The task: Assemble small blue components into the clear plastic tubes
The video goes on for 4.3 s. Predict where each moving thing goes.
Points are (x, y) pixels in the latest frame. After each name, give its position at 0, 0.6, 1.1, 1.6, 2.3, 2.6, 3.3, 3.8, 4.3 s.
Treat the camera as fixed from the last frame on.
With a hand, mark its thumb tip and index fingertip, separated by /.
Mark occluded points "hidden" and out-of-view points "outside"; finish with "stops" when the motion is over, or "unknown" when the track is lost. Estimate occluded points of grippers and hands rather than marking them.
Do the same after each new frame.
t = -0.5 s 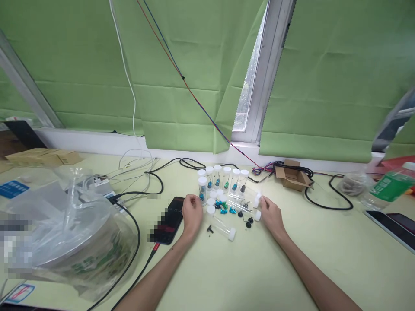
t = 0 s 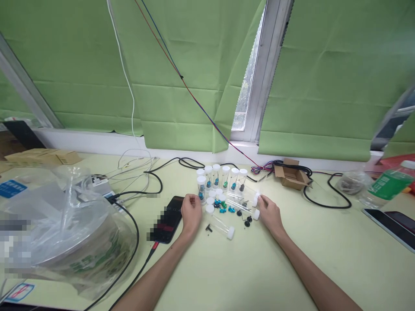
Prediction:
clear plastic tube with white cap: (223, 227) (223, 227) (226, 227) (243, 210) (248, 204) (248, 204) hidden hidden hidden
black wheel bit with metal shank: (208, 227) (208, 227) (208, 227) (208, 227) hidden hidden (213, 208) (220, 217) (223, 215)
left hand: (197, 197)/(198, 200) (201, 195)/(202, 199) (216, 202)/(213, 214) (216, 204)/(212, 214) (218, 217)/(212, 226) (217, 216)/(214, 224) (217, 203)/(216, 206) (218, 214)/(221, 218) (218, 215)/(220, 221)
right hand: (259, 197)/(257, 196) (258, 198)/(257, 194) (223, 229)/(221, 219) (241, 210)/(240, 199) (261, 197)/(269, 192) (260, 196)/(272, 189) (226, 215)/(222, 212) stops

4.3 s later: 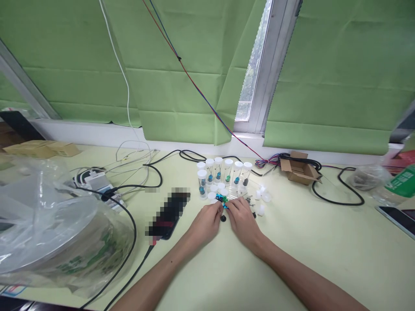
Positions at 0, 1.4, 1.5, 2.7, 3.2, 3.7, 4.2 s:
blue bit with metal shank: (225, 207) (215, 199) stops
left hand: (220, 211)/(222, 217) (216, 202)/(216, 204) (217, 202)/(216, 205) (215, 200)/(218, 193) (215, 201)/(218, 195) stops
right hand: (230, 208)/(223, 210) (224, 217)/(220, 213) (224, 216)/(219, 214) (230, 194)/(223, 195) (220, 198)/(216, 197) (220, 194)/(219, 198) (224, 190)/(222, 196)

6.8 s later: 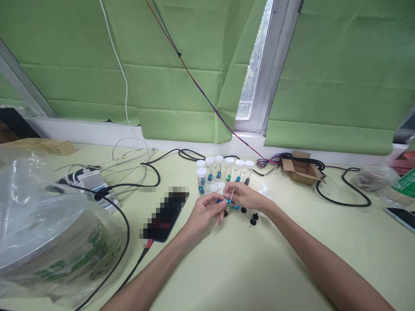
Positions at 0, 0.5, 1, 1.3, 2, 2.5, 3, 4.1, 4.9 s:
blue bit with metal shank: (220, 202) (215, 205) (222, 210) (218, 209) (217, 207) (213, 204) (222, 211) (221, 204) (224, 208)
left hand: (228, 201)/(227, 203) (220, 204)/(220, 206) (222, 211)/(223, 215) (223, 209)/(224, 208) (221, 204)/(223, 206) (220, 201)/(221, 209) (229, 209)/(230, 211) (225, 206)/(229, 204) (228, 210)/(235, 208)
right hand: (222, 196)/(227, 199) (235, 192)/(234, 195) (233, 195)/(236, 199) (231, 194)/(236, 199) (226, 196)/(233, 200) (237, 195)/(233, 193) (237, 209)/(232, 210) (246, 205)/(244, 217) (245, 206)/(242, 215)

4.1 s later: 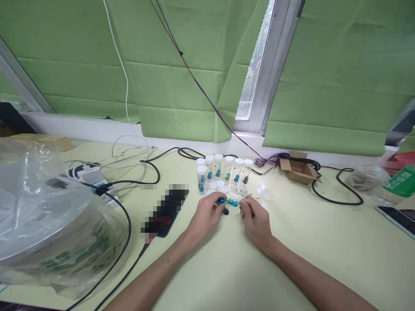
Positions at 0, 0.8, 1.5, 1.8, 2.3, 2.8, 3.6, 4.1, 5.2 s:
blue bit with metal shank: (220, 201) (223, 205) (219, 202) (214, 196) (213, 195) (214, 196) (215, 200) (215, 200) (215, 196)
left hand: (224, 203)/(228, 201) (227, 207)/(234, 205) (225, 204)/(227, 203) (222, 197)/(220, 195) (221, 195)/(219, 194) (220, 193)/(218, 195) (219, 192)/(217, 197) (218, 191)/(218, 196) (223, 197)/(220, 195)
right hand: (244, 202)/(242, 213) (243, 202)/(241, 211) (247, 201)/(245, 192) (218, 224)/(215, 225) (210, 229)/(209, 234) (211, 228)/(211, 233) (212, 228)/(213, 232) (213, 227)/(213, 231) (219, 218)/(218, 223)

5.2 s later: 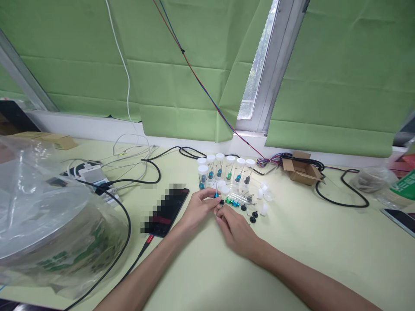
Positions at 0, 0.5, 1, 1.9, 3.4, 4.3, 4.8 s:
blue bit with metal shank: (216, 196) (217, 200) (220, 201) (226, 210) (226, 215) stops
left hand: (225, 197)/(222, 195) (228, 201)/(221, 202) (231, 203)/(226, 202) (231, 201)/(230, 208) (233, 202)/(229, 213) stops
right hand: (220, 218)/(218, 223) (229, 206)/(228, 211) (232, 203)/(230, 208) (233, 201)/(234, 212) (230, 204)/(233, 215) stops

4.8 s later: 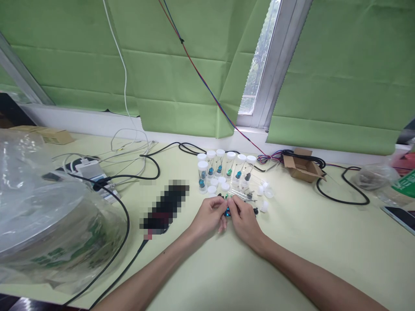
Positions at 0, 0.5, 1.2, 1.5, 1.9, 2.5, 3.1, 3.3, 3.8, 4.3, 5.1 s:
blue bit with metal shank: (227, 213) (227, 212) (227, 211) (226, 209) (226, 209) (225, 208) (221, 205) (217, 200) (217, 199) (220, 202) (222, 205)
left hand: (234, 199)/(229, 211) (234, 198)/(230, 211) (232, 198)/(230, 210) (231, 196)/(228, 208) (231, 196)/(228, 208) (230, 196)/(227, 207) (227, 192)/(223, 202) (223, 187)/(220, 198) (221, 186)/(218, 196) (225, 190)/(221, 200) (226, 192)/(223, 202)
right hand: (230, 200)/(235, 213) (230, 199)/(235, 212) (231, 198)/(233, 211) (232, 198)/(234, 211) (231, 198)/(234, 211) (228, 200)/(232, 211) (234, 195)/(236, 205) (233, 193)/(231, 196) (230, 208)/(223, 206) (240, 193)/(237, 190) (253, 194)/(250, 195)

